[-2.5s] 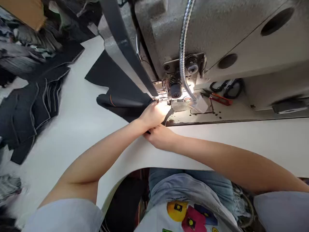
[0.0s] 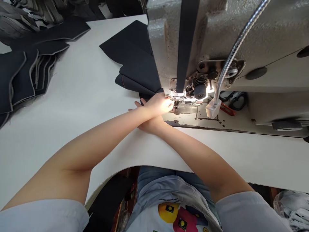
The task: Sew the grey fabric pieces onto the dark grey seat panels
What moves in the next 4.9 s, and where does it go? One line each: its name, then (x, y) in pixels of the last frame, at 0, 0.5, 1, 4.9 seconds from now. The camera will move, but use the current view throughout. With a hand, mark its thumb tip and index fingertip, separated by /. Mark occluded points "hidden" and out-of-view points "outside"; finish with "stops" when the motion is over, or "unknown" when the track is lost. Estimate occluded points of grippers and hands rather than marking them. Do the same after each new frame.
dark grey seat panel with grey backing: (135, 61) (136, 59) (140, 58) (110, 91)
left hand: (169, 103)/(169, 107) (170, 102)/(170, 105) (162, 95)/(162, 91) outside/(227, 185)

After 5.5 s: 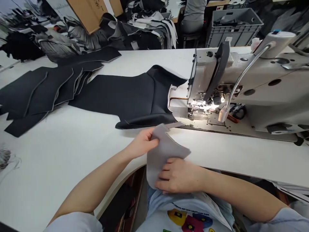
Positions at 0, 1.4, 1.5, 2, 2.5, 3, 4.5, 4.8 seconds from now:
dark grey seat panel with grey backing: (133, 98) (144, 103) (145, 103) (144, 103) (145, 102) (145, 101) (145, 99) (145, 98)
rounded grey fabric piece: (163, 153) (167, 152) (168, 153) (166, 156) (166, 157) (172, 146) (173, 145) (178, 144)
left hand: (158, 141)/(160, 139) (177, 133)/(179, 127) (178, 132)/(179, 127) (178, 137)/(181, 129) (180, 137)/(178, 133) (184, 123)/(184, 119) (185, 121)/(188, 120) (186, 120)/(189, 119)
right hand: (162, 184)/(162, 180) (186, 123)/(184, 125) (185, 123)/(184, 124) (186, 123)/(184, 121) (186, 122)/(183, 123) (188, 117)/(186, 119) (191, 141)/(190, 143) (192, 142)/(192, 146)

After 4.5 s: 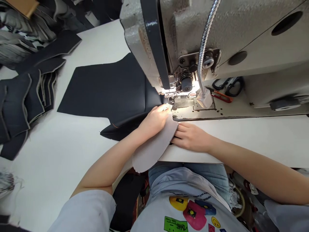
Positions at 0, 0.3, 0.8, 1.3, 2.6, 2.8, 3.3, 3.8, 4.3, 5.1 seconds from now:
dark grey seat panel with grey backing: (121, 93) (121, 92) (121, 94) (121, 93) (122, 92) (124, 93) (125, 95) (124, 90) (122, 84) (121, 64)
rounded grey fabric piece: (155, 145) (161, 142) (170, 140) (172, 138) (167, 138) (168, 143) (157, 131) (154, 134) (146, 113) (144, 102)
left hand: (166, 114)/(171, 110) (167, 112)/(172, 109) (170, 110)/(175, 111) (171, 109)/(175, 110) (173, 111)/(175, 109) (186, 117)/(179, 111) (174, 122)/(175, 111) (173, 117)/(175, 116) (166, 118)/(172, 114) (167, 107)/(174, 109)
right hand: (173, 138)/(174, 139) (177, 136)/(179, 140) (183, 134)/(183, 138) (185, 131)/(186, 136) (179, 135)/(178, 138) (179, 135)/(174, 137) (178, 141)/(171, 142) (172, 141)/(167, 136) (161, 150)/(155, 135) (144, 137)/(145, 122)

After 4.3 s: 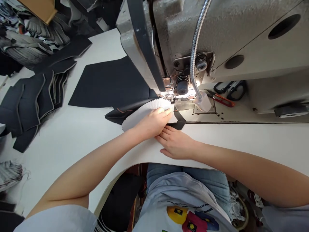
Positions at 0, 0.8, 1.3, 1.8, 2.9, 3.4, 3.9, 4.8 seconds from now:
dark grey seat panel with grey backing: (123, 86) (123, 66) (123, 63) (122, 62) (129, 52) (127, 50) (113, 82) (108, 154)
rounded grey fabric piece: (145, 115) (144, 103) (144, 106) (145, 104) (143, 93) (153, 92) (147, 125) (171, 178)
left hand: (164, 120)/(172, 116) (166, 109)/(173, 112) (167, 109)/(171, 109) (167, 111)/(173, 114) (169, 105)/(168, 102) (152, 87)/(146, 80) (143, 121)/(134, 117) (131, 98)/(132, 79)
right hand: (159, 152)/(154, 137) (143, 138)/(145, 123) (177, 123)/(171, 116) (182, 116)/(177, 113) (177, 118)/(173, 111) (177, 118)/(172, 115) (173, 129)/(163, 125) (162, 141)/(151, 139)

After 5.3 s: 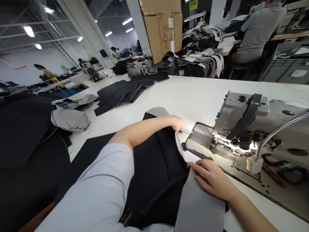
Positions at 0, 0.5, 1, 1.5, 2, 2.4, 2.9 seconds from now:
dark grey seat panel with grey backing: (147, 168) (161, 135) (171, 113) (175, 117) (173, 119) stops
right hand: (198, 173)/(189, 164) (201, 166)/(193, 161) (201, 164)/(194, 161) (202, 163)/(195, 160) (203, 161)/(196, 156) (197, 158)/(189, 151) (201, 157)/(196, 157)

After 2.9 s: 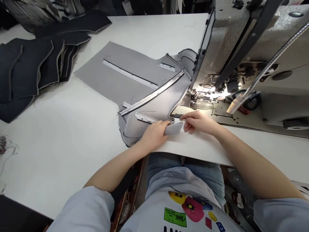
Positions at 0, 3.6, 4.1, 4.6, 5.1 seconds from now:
dark grey seat panel with grey backing: (140, 87) (172, 98) (144, 76) (150, 76) (153, 75)
rounded black fabric piece: hidden outside (207, 144) (189, 141) (201, 137)
left hand: (164, 132)/(170, 124) (184, 119)/(193, 115) (166, 119)/(173, 117) (172, 115)/(179, 112) (174, 115)/(182, 111)
right hand: (184, 119)/(179, 121) outside (213, 175)/(220, 180) (196, 145)/(182, 140) (208, 134)/(195, 129)

